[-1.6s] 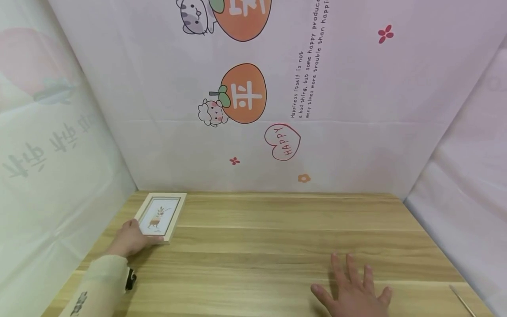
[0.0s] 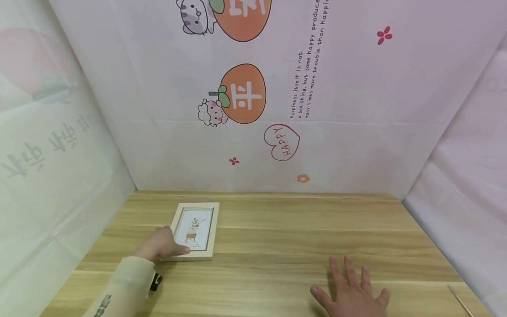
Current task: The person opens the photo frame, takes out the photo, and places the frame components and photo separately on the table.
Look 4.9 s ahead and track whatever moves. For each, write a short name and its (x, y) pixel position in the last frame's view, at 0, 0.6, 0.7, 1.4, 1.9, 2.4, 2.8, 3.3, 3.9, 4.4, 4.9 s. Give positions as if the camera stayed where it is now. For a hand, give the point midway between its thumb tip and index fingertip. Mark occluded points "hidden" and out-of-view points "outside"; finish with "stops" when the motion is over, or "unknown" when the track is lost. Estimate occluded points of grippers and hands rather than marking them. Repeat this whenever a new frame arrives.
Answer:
light wooden photo frame: (193, 229) (215, 234) (219, 236) (248, 249) (263, 254) (266, 255) (270, 255) (274, 258) stops
left hand: (185, 248) (208, 254) (212, 255) (239, 262) (256, 269) (253, 261) (255, 272) (261, 271) (259, 264) (260, 263) (258, 252)

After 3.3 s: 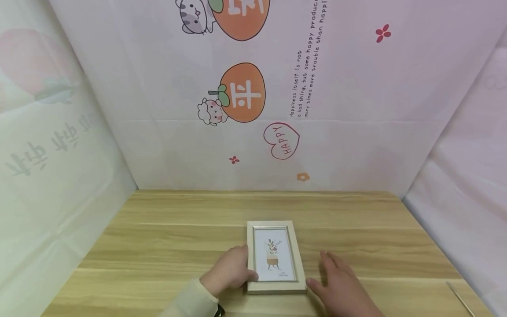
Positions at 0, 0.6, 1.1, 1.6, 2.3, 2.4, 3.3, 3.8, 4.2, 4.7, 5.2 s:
light wooden photo frame: (274, 255) (274, 256) (275, 256) (276, 257) (277, 256) (278, 256) (285, 256) (285, 255) (286, 254) (284, 253) (281, 252)
left hand: (260, 269) (259, 262) (260, 260) (258, 250) (257, 251) (257, 251) (265, 253) (268, 254) (269, 256) stops
right hand: (319, 266) (310, 275) (304, 276) (306, 273) (307, 272) (307, 271) (315, 257) (313, 250) (311, 248) (306, 245) (298, 241)

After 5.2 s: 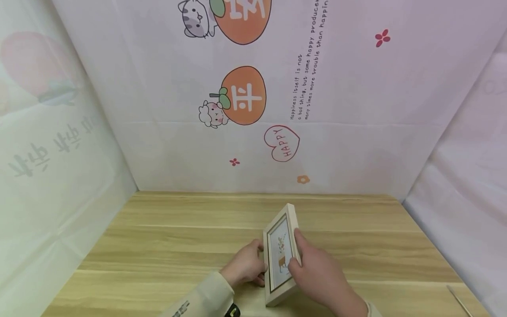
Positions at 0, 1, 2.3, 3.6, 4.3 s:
left hand: (271, 260) (271, 260) (278, 258) (272, 232) (275, 226)
right hand: (298, 243) (287, 236) (281, 234) (276, 234) (280, 229)

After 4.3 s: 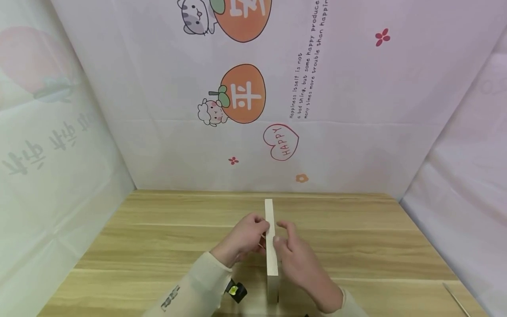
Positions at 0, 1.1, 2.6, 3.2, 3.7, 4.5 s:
left hand: (275, 225) (266, 225) (251, 229) (249, 230) (250, 235) (249, 245)
right hand: (279, 228) (288, 248) (289, 250) (295, 245) stops

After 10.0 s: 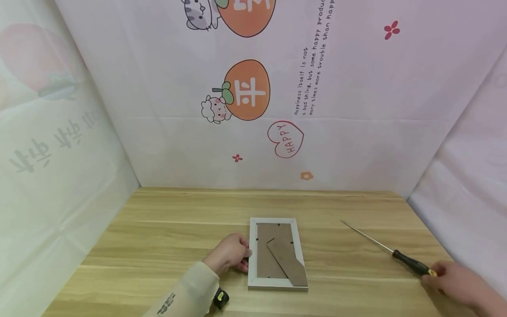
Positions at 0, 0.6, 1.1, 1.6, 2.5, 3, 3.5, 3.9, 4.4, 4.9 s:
black-handled screwdriver: hidden hidden (349, 222) (312, 227) (302, 225) (303, 230) (300, 229) (296, 223) stops

